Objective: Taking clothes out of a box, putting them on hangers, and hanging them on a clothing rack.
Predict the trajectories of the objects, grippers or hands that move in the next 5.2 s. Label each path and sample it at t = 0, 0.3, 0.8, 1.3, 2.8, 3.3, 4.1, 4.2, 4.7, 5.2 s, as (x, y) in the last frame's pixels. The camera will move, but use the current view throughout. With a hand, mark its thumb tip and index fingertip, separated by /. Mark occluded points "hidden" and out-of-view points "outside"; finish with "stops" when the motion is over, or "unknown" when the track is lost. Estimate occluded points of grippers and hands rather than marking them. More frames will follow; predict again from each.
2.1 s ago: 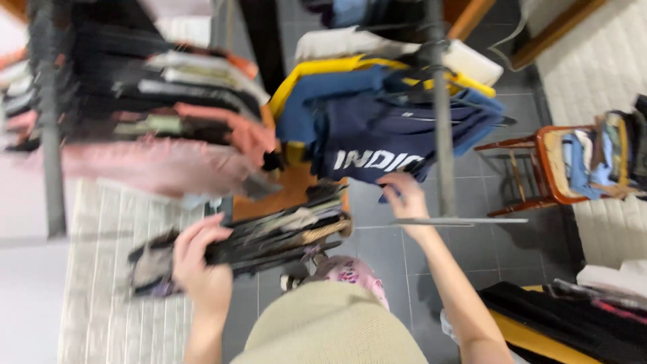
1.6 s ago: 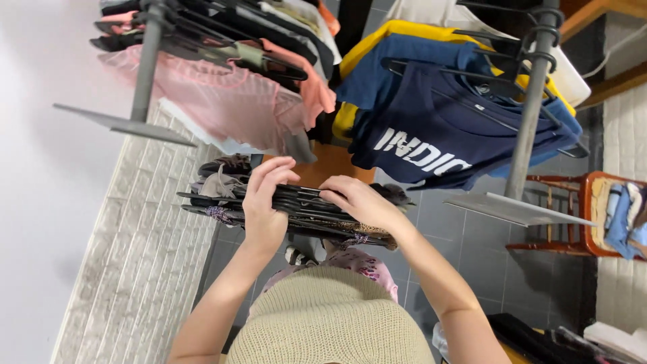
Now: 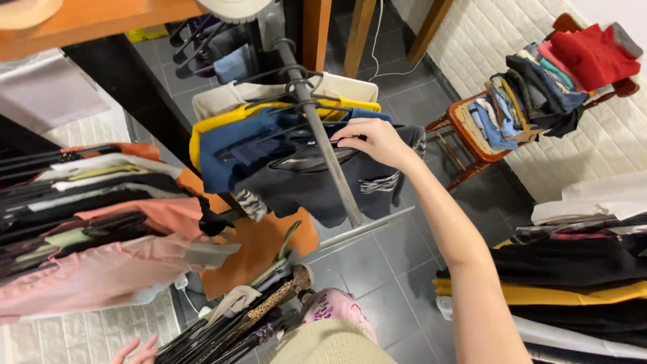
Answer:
bunch of clothes on black hangers: (238, 322) (236, 308) (227, 299) (216, 313) outside outside (289, 336) (306, 333) (343, 306) (337, 306)
black T-shirt with camouflage trim: (318, 184) (308, 176) (295, 164) (392, 103) stops
olive green T-shirt: (275, 265) (277, 261) (290, 261) (295, 259) (216, 248) (265, 254) (313, 180) (307, 177) (294, 163) (304, 148)
gray top with taupe straps: (233, 301) (246, 288) (258, 272) (258, 279) (179, 348) (205, 352) (288, 309) (302, 303) (339, 280) (298, 313)
leopard print top: (273, 300) (282, 291) (291, 281) (289, 288) (258, 354) (266, 350) (351, 306) (364, 300) (400, 272) (398, 270)
purple patterned top: (261, 332) hidden hidden hidden outside hidden hidden hidden hidden (297, 362)
left hand: (153, 357)/(145, 337) (164, 336)/(165, 321) (173, 330)/(187, 298) (185, 323)/(203, 301) outside outside outside/(261, 350) (280, 359)/(284, 340) (316, 323)/(328, 314) (323, 306)/(336, 286)
right hand: (337, 145)/(331, 141) (346, 136)/(340, 131) (332, 106)/(329, 105) (334, 199)/(329, 200) (213, 257)/(216, 262) (290, 238)/(290, 240) (338, 125)/(331, 126) (344, 126)/(334, 124) (341, 110)/(331, 105) (352, 276)/(345, 279)

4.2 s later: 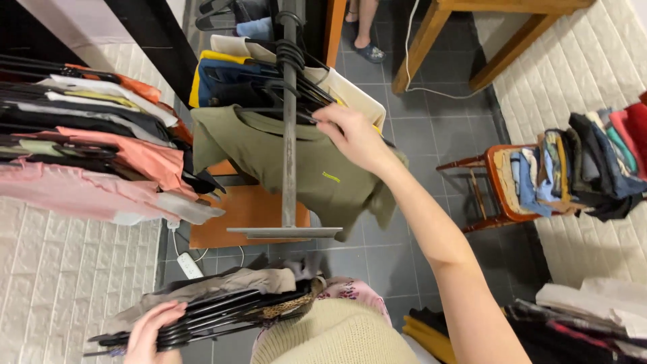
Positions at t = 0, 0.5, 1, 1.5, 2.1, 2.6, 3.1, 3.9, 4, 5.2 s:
bunch of clothes on black hangers: (212, 313) (254, 303) (253, 300) (213, 343) outside (228, 335) outside outside outside outside
olive green T-shirt: (303, 167) (297, 149) (312, 137) (312, 137) (312, 137) (312, 137) (312, 137) hidden hidden hidden
gray top with taupe straps: (222, 284) (262, 276) (201, 292) (212, 273) (220, 275) (264, 305) outside outside outside outside
leopard print top: (285, 305) (327, 293) (321, 289) (280, 312) (271, 328) outside outside outside outside outside
purple patterned top: hidden hidden (177, 337) outside outside hidden hidden outside outside outside
left hand: (175, 328)/(185, 312) (221, 309)/(232, 304) (234, 295)/(248, 281) (173, 342)/(179, 329) (176, 341)/(179, 331) (206, 332)/(245, 321) outside outside outside outside
right hand: (321, 124)/(314, 118) (328, 106)/(319, 98) (285, 277)/(281, 277) (249, 253)/(254, 254) (259, 265)/(255, 260) (278, 338)/(281, 331) outside outside outside outside

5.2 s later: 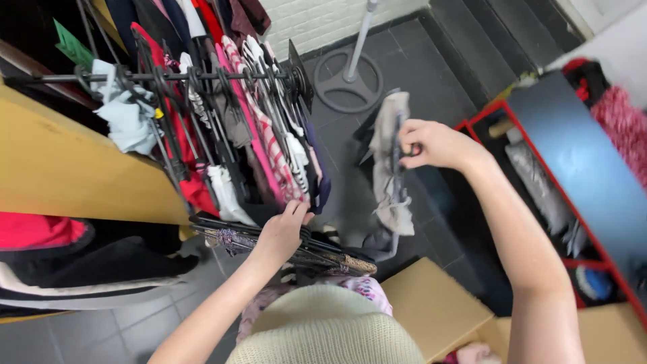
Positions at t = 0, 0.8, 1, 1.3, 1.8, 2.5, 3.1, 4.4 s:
bunch of clothes on black hangers: (288, 248) (317, 194) (306, 188) (297, 183) (303, 181) (310, 183) (292, 190) (230, 269)
gray top with taupe straps: (389, 167) (344, 132) (337, 136) (326, 135) (326, 119) (328, 134) (316, 132) (304, 135)
leopard print top: (354, 264) hidden hidden hidden hidden hidden hidden (284, 239)
left hand: (311, 217)/(306, 211) (319, 169)/(311, 161) (299, 167)/(290, 159) (294, 165)/(287, 154) (306, 164)/(295, 161) (315, 166)/(301, 166) (294, 178)/(288, 171) (221, 293)/(228, 273)
right hand: (401, 167)/(413, 155) (358, 120)/(353, 111) (336, 120)/(329, 110) (317, 115)/(309, 107) (318, 101)/(309, 85) (308, 115)/(306, 109) (307, 104)/(301, 86) (304, 96)/(304, 83)

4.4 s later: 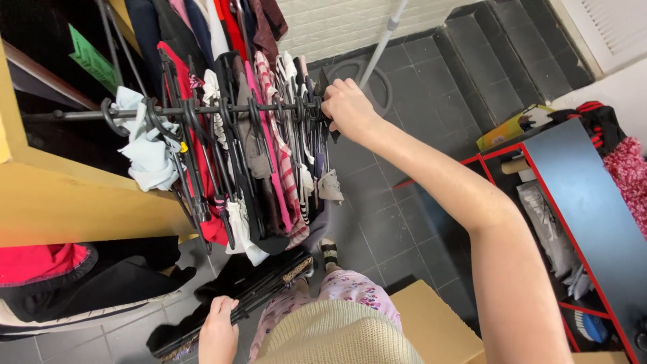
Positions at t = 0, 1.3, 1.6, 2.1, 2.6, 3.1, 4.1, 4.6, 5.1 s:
bunch of clothes on black hangers: (238, 301) (270, 282) (264, 293) (259, 347) outside outside outside outside outside
black camisole: hidden hidden hidden (244, 330) outside outside outside outside outside
leopard print top: (295, 271) (321, 266) (316, 265) (274, 363) outside outside outside outside outside
left hand: (228, 326)/(236, 306) (248, 314)/(258, 295) (249, 324)/(257, 299) outside/(248, 355) outside outside outside outside outside
right hand: (332, 130)/(333, 118) (335, 114)/(322, 92) (314, 145)/(314, 121) (285, 335)/(265, 319) outside outside outside outside outside

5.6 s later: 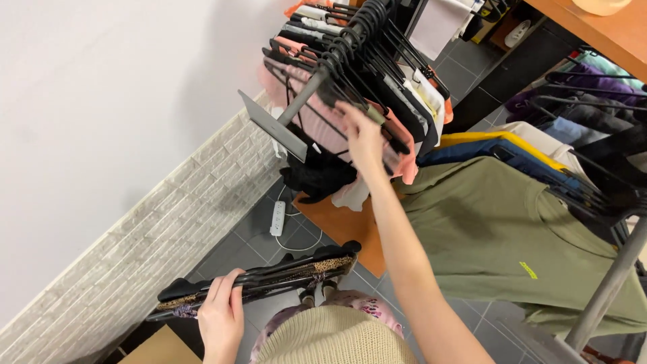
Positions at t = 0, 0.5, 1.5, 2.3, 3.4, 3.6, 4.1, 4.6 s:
bunch of clothes on black hangers: (261, 281) (286, 257) (297, 253) (281, 243) hidden hidden hidden hidden
black camisole: (318, 167) (336, 160) hidden hidden hidden hidden hidden hidden
black top with purple lettering: (268, 269) (293, 242) (333, 194) (318, 144) (271, 66) stops
leopard print top: (283, 274) (315, 252) (305, 239) (296, 231) (308, 142) (306, 136) (334, 148) (334, 148)
purple patterned top: (253, 296) (278, 277) (287, 265) (284, 253) (300, 251) (304, 247) (323, 236) (343, 205)
left hand: (235, 286)/(242, 273) (266, 256)/(272, 243) (278, 252)/(289, 239) (275, 228)/(283, 215) (292, 241)/(301, 225) (295, 236)/(302, 221) (325, 206)/(334, 196) (307, 235)/(302, 216)
right hand: (352, 125)/(338, 103) (373, 104)/(366, 95) (358, 169)/(352, 163) (352, 123)/(348, 111) (327, 120)/(310, 108) (339, 125)/(328, 109) (350, 217)/(343, 218) (355, 184)/(347, 175)

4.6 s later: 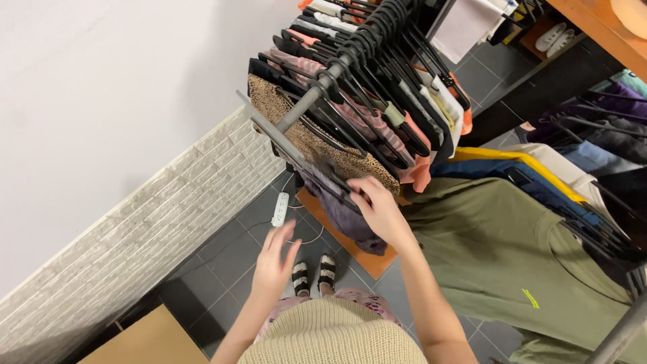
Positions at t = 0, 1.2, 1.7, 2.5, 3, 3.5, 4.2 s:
purple patterned top: (344, 207) (310, 154) (310, 154) hidden hidden hidden hidden
left hand: (298, 244)/(295, 224) outside/(262, 360) outside outside outside outside outside
right hand: (353, 194)/(346, 183) (297, 217)/(303, 212) unknown

